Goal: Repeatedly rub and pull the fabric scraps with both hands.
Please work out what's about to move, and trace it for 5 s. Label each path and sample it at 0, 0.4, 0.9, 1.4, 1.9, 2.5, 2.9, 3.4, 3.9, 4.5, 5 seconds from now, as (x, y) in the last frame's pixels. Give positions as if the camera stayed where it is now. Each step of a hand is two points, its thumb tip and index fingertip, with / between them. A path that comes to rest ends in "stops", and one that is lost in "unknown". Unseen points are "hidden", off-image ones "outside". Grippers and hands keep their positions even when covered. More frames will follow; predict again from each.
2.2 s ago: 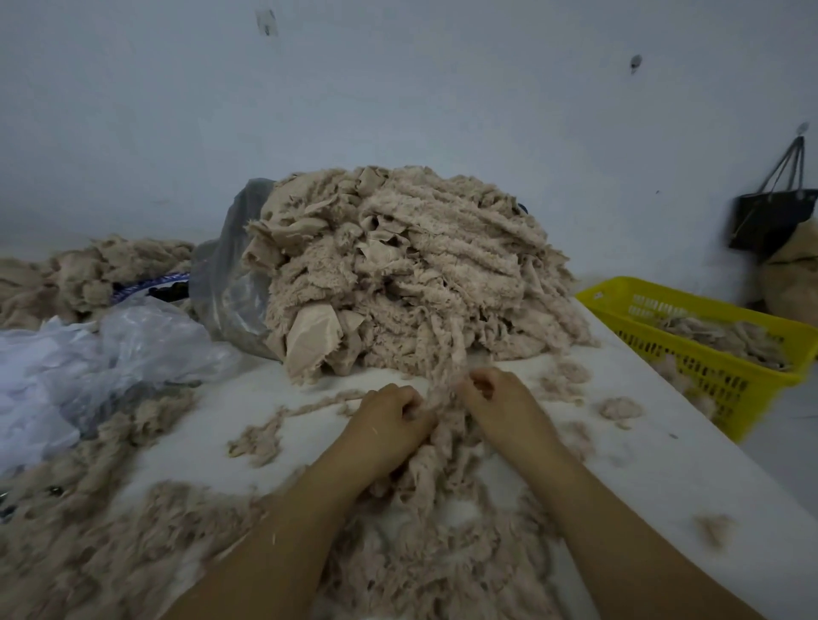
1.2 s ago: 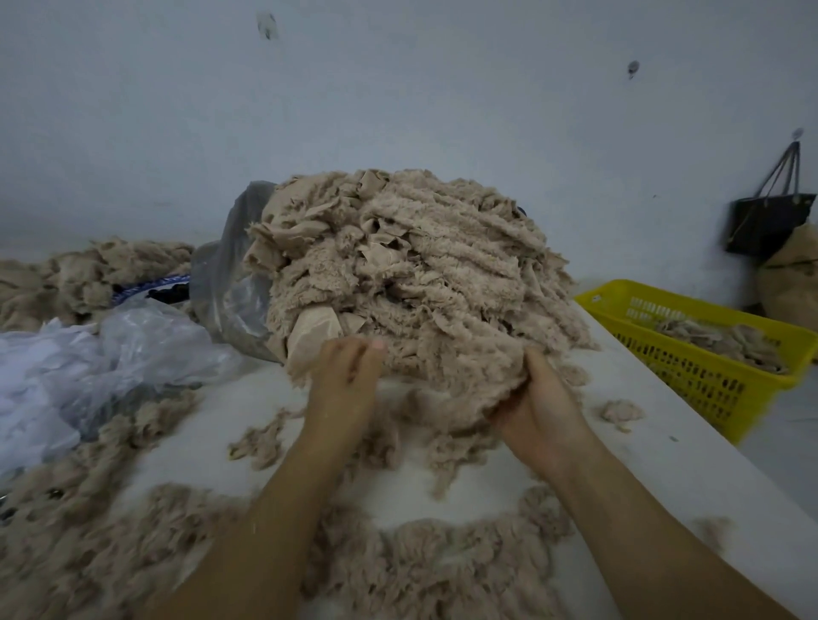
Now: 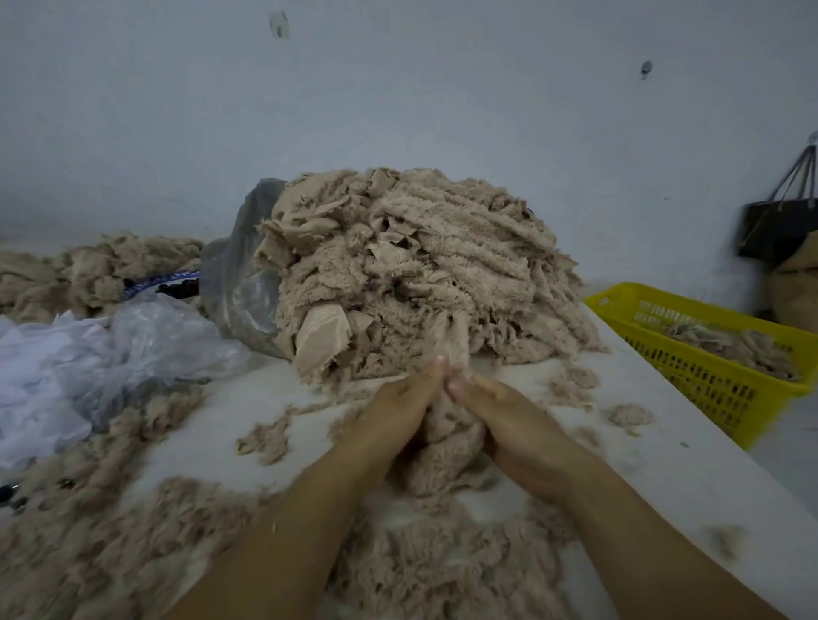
beige fuzzy fabric strip: (447, 428) (421, 428) (468, 417) (435, 417) (417, 410) (448, 426) (455, 401) (462, 413) (411, 435) (430, 365) (464, 405)
left hand: (446, 342)/(470, 375) (412, 352)/(434, 361) (453, 363)/(459, 396) (433, 346)/(451, 378) (400, 345)/(427, 374) (463, 382)/(462, 399) (446, 383)/(460, 379) (451, 397)/(455, 404) (386, 343)/(395, 334) (376, 333)/(380, 326) (470, 377)/(461, 392)
right hand: (445, 378)/(419, 382) (406, 431)/(438, 464) (487, 347)/(461, 366) (425, 386)/(441, 421) (414, 405)/(448, 426) (462, 354)/(426, 383) (480, 353)/(442, 354) (486, 371)/(484, 381) (484, 341)/(467, 366) (492, 341)/(485, 361) (490, 335)/(453, 351)

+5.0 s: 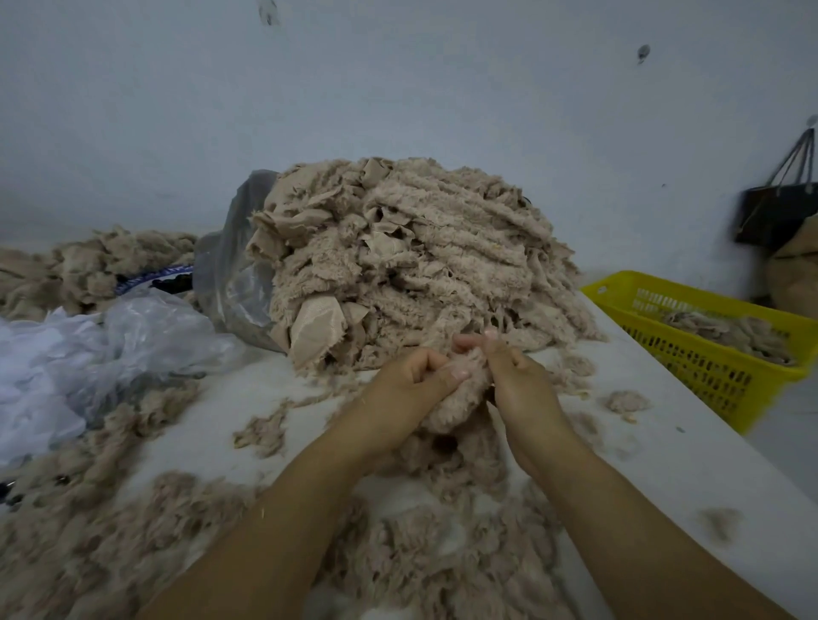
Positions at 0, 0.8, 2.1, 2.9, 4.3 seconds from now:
beige fuzzy fabric strip: (460, 394) (394, 384) hidden hidden hidden
beige fuzzy fabric strip: hidden hidden (445, 340) (455, 372) (341, 353)
left hand: (465, 366)/(456, 381) (309, 316)/(345, 311) (441, 359)/(422, 360) (419, 353)/(434, 364) (315, 317)/(357, 327)
right hand: (485, 324)/(448, 340) (450, 401)/(459, 389) (499, 337)/(479, 353) (467, 329)/(442, 348) (506, 336)/(510, 360)

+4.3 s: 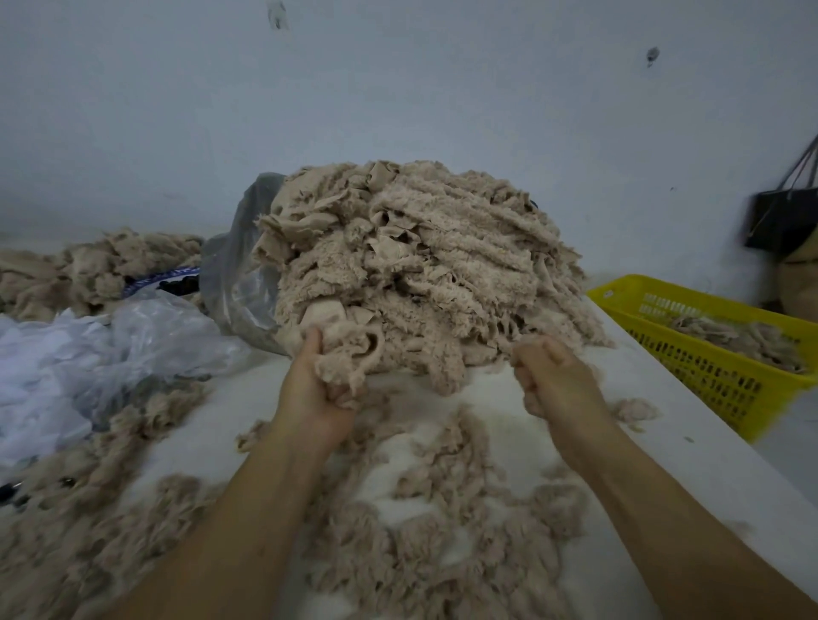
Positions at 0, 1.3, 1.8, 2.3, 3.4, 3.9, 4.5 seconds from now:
beige fuzzy fabric strip: (345, 358) (373, 406) (414, 400) (347, 372) hidden hidden hidden
beige fuzzy fabric strip: hidden hidden hidden hidden (481, 361) (464, 424) (491, 456)
left hand: (320, 321)/(362, 332) (401, 352)/(389, 395) (379, 318)/(417, 353) (376, 336)/(383, 343) (480, 356)/(486, 371) (469, 340)/(490, 396) (500, 375)/(493, 408)
right hand: (512, 343)/(516, 368) (426, 401)/(430, 403) (481, 340)/(451, 362) (532, 320)/(475, 353) (499, 344)/(473, 368) (480, 348)/(482, 391) (476, 347)/(451, 378)

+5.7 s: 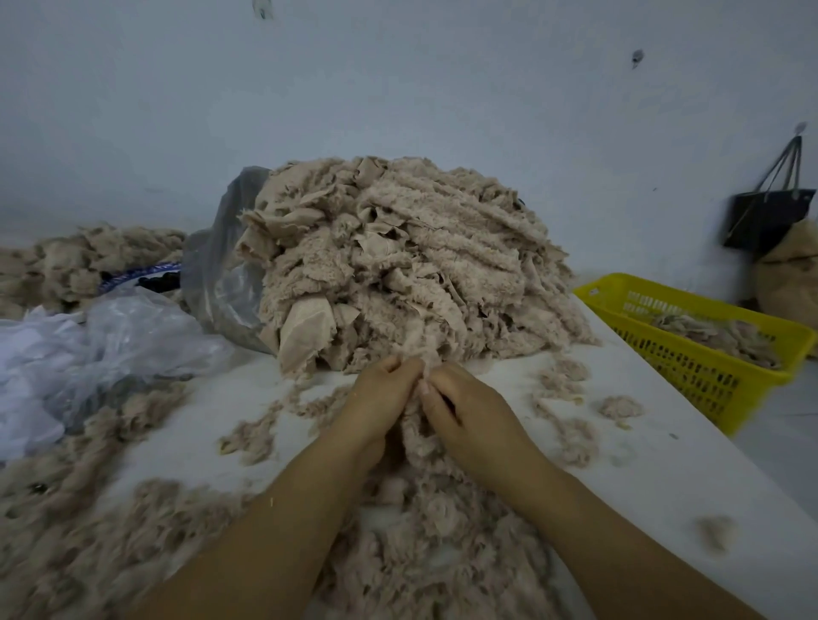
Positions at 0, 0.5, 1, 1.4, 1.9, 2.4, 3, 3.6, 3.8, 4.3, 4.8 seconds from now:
beige fuzzy fabric strip: (424, 441) (421, 434) (450, 447) (376, 428) (418, 359) (500, 365) (474, 357) (513, 358) (672, 370) hidden hidden
beige fuzzy fabric strip: hidden hidden hidden hidden hidden hidden hidden hidden hidden (490, 408) (453, 398)
left hand: (417, 366)/(425, 381) (389, 317)/(413, 338) (456, 339)/(473, 388) (319, 317)/(342, 319) (339, 313)/(363, 305) (371, 300)/(421, 364) (442, 327)/(431, 316) (405, 331)/(411, 331) (423, 340)/(419, 349) (516, 412)/(500, 441) (426, 376)/(445, 377)
right hand: (417, 383)/(434, 410) (491, 355)/(495, 389) (475, 340)/(440, 360) (526, 349)/(524, 373) (451, 359)/(440, 388) (513, 320)/(493, 346) (464, 344)/(455, 341) (518, 316)/(498, 344) (599, 314)/(532, 325) (464, 360)/(454, 386) (444, 362)/(431, 394)

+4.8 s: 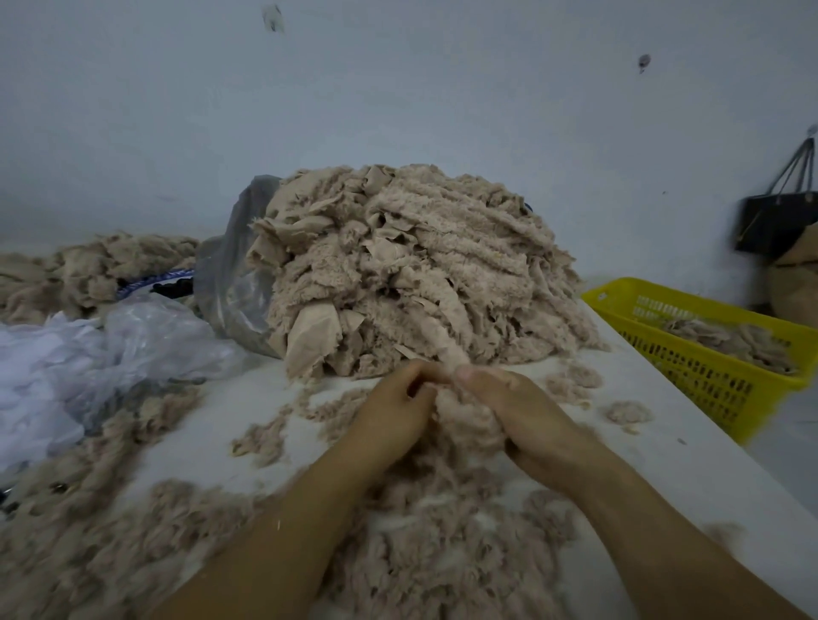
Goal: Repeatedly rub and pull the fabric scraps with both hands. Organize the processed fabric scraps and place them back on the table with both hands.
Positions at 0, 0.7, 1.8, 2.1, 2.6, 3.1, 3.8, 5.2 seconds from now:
beige fuzzy fabric strip: (460, 403) (440, 385) (354, 357) (477, 413) (428, 409) (472, 435) (419, 377) (397, 377)
left hand: (433, 381)/(452, 381) (399, 341)/(422, 363) (365, 324)/(358, 311) (480, 391)/(459, 424) (434, 338)/(461, 369) (475, 391)/(467, 416) (403, 341)/(419, 344) (384, 355)/(380, 370)
right hand: (451, 367)/(438, 398) (479, 348)/(483, 369) (557, 339)/(539, 340) (479, 346)/(443, 372) (427, 385)/(452, 417) (456, 363)/(429, 387) (507, 339)/(497, 357) (422, 403)/(440, 429)

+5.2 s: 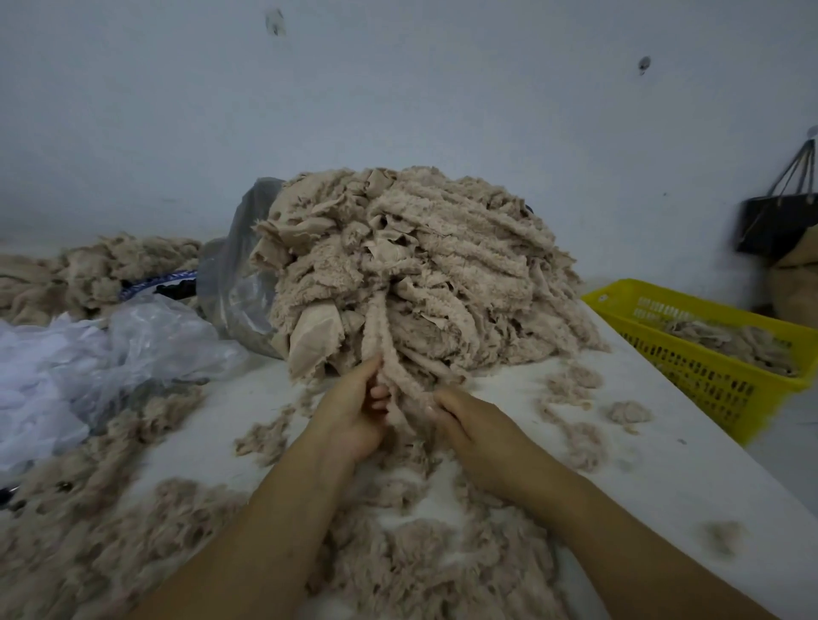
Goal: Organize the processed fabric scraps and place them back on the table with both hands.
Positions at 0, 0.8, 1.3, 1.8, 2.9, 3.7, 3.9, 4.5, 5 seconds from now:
beige fuzzy fabric strip: (399, 377) (435, 365) (340, 354) (480, 413) (465, 389) (408, 366) (502, 362) (465, 391) (490, 399)
left hand: (386, 355)/(382, 370) (425, 357)/(425, 361) (336, 348)/(340, 333) (481, 416)/(480, 428) (480, 395)/(490, 446) (350, 338)/(363, 328) (324, 349)/(309, 356) (465, 363)/(467, 385) (481, 417)/(476, 445)
right hand: (424, 403)/(441, 428) (444, 369)/(436, 394) (458, 377)/(500, 410) (465, 356)/(446, 374) (459, 361)/(448, 392) (466, 356)/(459, 383) (538, 331)/(512, 354) (472, 351)/(467, 359) (490, 342)/(491, 363)

